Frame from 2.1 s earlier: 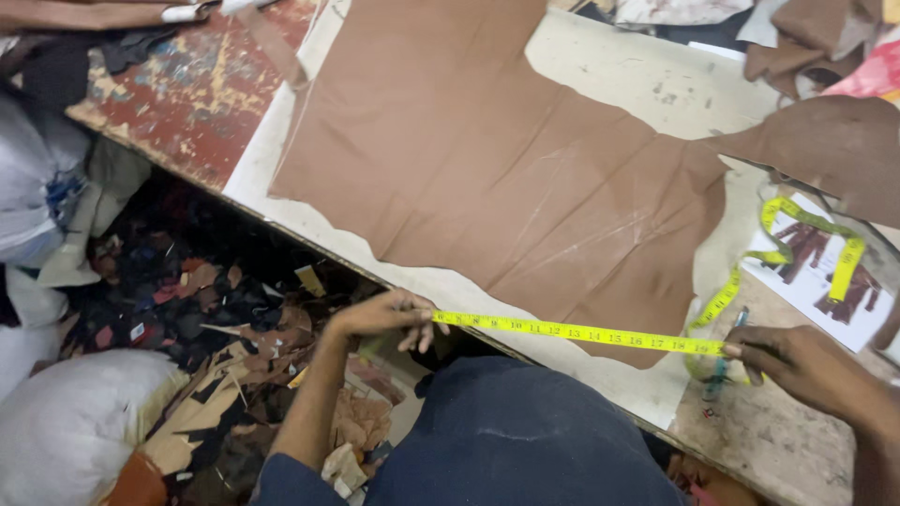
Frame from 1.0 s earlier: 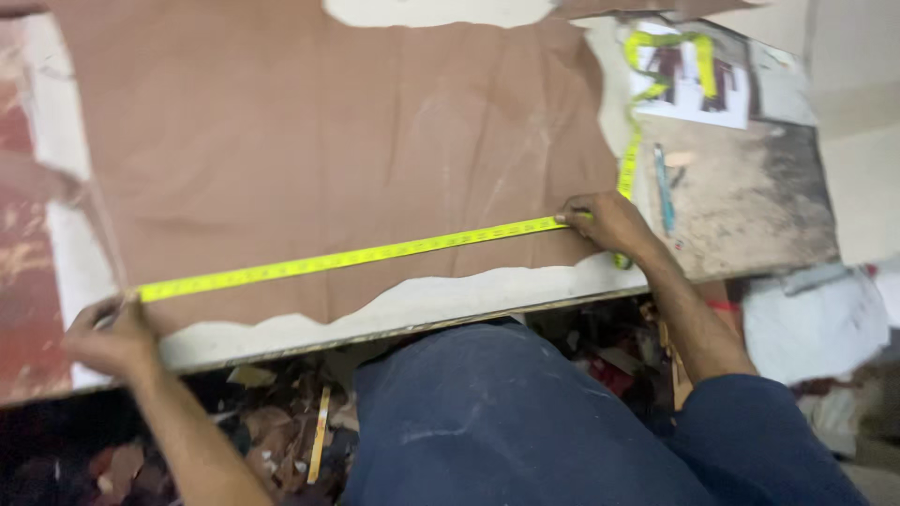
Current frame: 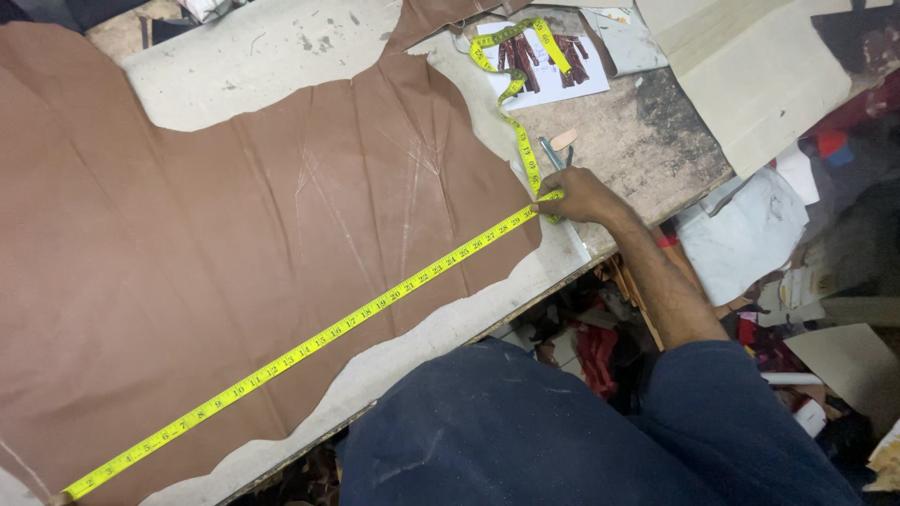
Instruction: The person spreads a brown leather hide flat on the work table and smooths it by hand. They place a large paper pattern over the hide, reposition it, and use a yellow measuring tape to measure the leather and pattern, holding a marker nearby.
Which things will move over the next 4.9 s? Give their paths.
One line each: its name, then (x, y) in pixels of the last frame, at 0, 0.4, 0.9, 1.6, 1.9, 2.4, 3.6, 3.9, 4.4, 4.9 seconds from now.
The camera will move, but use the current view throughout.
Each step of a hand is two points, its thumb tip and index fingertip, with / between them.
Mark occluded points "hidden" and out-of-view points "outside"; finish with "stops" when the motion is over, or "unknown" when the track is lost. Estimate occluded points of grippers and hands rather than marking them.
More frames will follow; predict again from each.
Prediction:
yellow measuring tape: (395, 294) (396, 291) (391, 290) (400, 275) (400, 275) (407, 272) (392, 289) stops
left hand: (66, 470)/(53, 473) (61, 466)/(47, 469) (67, 486)/(51, 493) (58, 493)/(42, 501) (57, 493)/(37, 498) (68, 493)/(42, 490) (46, 496)/outside (30, 505)/outside outside (27, 501)/outside
right hand: (537, 211)/(546, 203) (537, 211)/(545, 200) (551, 197)/(558, 191) (536, 190)/(553, 189) (539, 187)/(557, 189) (547, 185)/(559, 178) (534, 206)/(542, 197) (534, 207)/(543, 199) (532, 206)/(540, 200) (539, 210)/(546, 207)

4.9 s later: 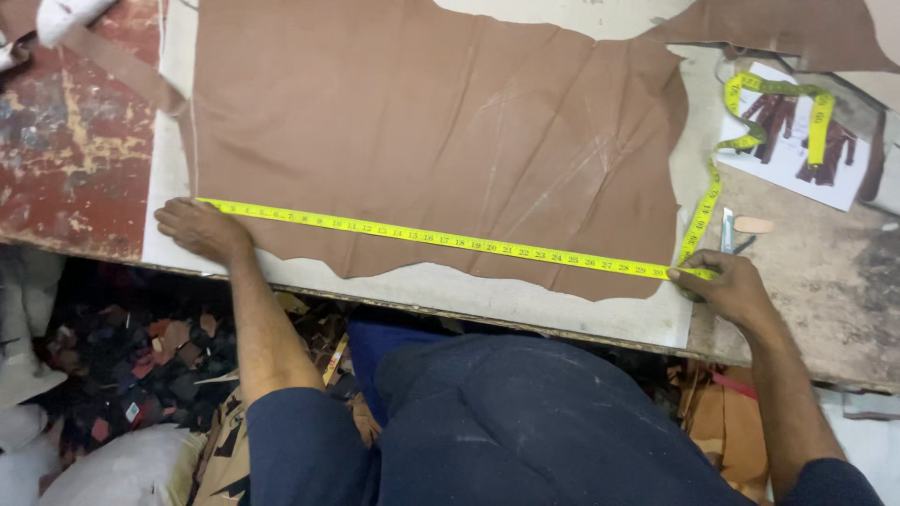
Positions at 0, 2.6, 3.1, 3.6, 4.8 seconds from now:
yellow measuring tape: (491, 247) (545, 275) (529, 270) (487, 260) (498, 255)
right hand: (670, 276)/(679, 279) (637, 297)/(652, 296) (640, 295)/(654, 293) (652, 296)/(665, 294) (668, 290)/(682, 288)

